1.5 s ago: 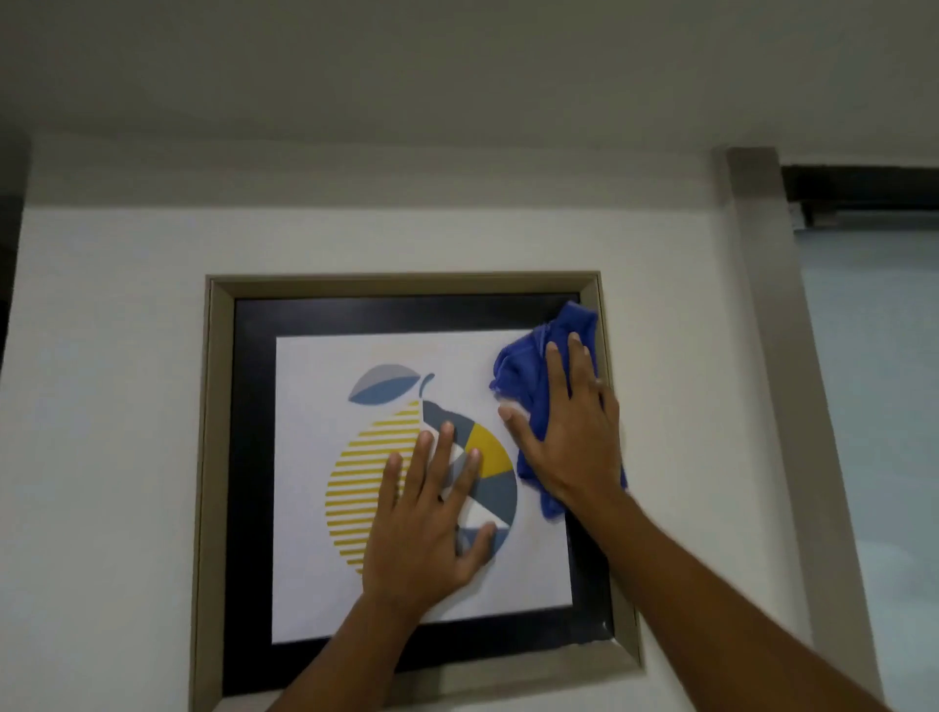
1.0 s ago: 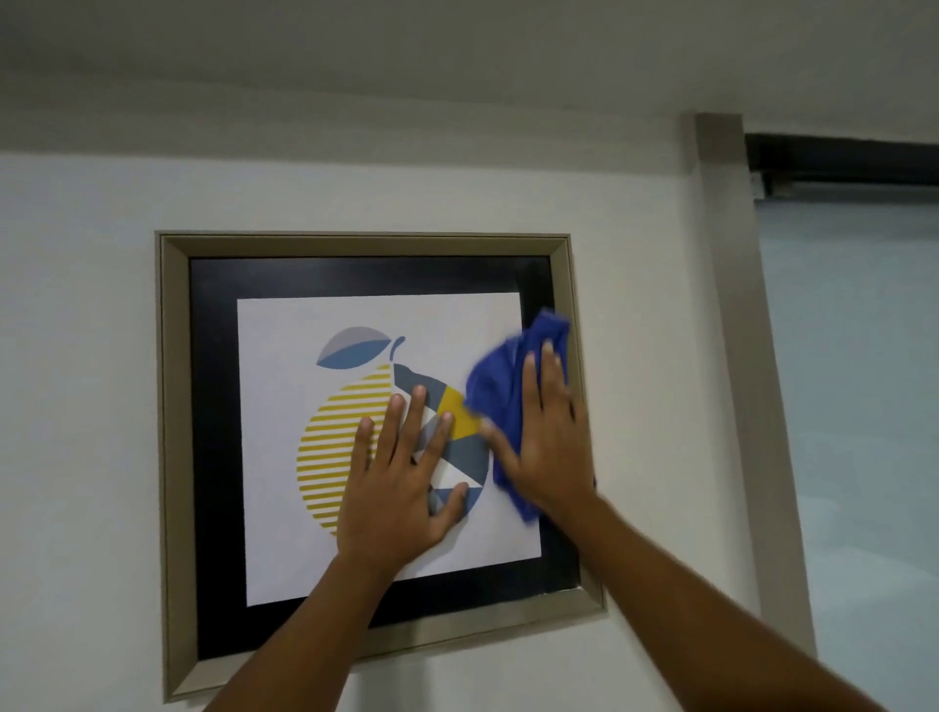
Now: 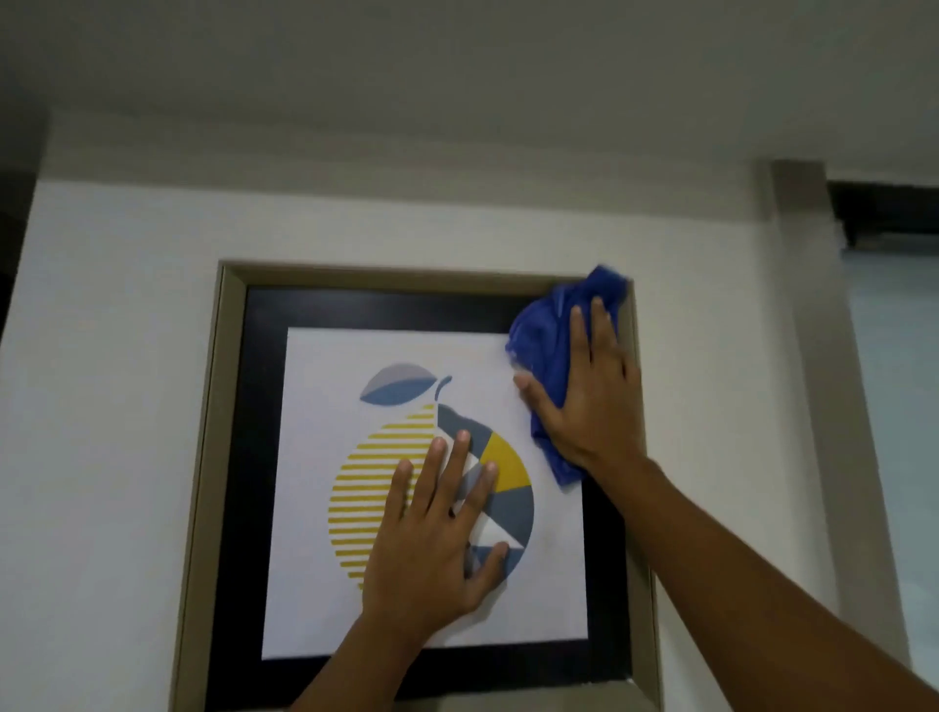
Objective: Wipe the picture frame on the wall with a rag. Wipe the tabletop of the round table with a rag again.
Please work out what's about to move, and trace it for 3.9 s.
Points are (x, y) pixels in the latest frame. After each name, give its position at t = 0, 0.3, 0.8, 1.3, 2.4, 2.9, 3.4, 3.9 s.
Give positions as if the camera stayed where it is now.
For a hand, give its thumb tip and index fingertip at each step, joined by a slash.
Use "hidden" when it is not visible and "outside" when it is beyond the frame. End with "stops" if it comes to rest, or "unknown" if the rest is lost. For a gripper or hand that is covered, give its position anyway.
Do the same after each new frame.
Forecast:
blue rag: (563, 364) (572, 504) (566, 396) (569, 394) (580, 563) outside hidden hidden
left hand: (505, 536)/(484, 457) (504, 536)/(483, 455) (507, 542)/(482, 461) (508, 541)/(484, 462) (504, 550)/(487, 461) outside unknown
right hand: (524, 368)/(583, 307) (519, 545)/(588, 475) (522, 405)/(583, 335) (535, 400)/(591, 352) (551, 565)/(598, 505) outside unknown

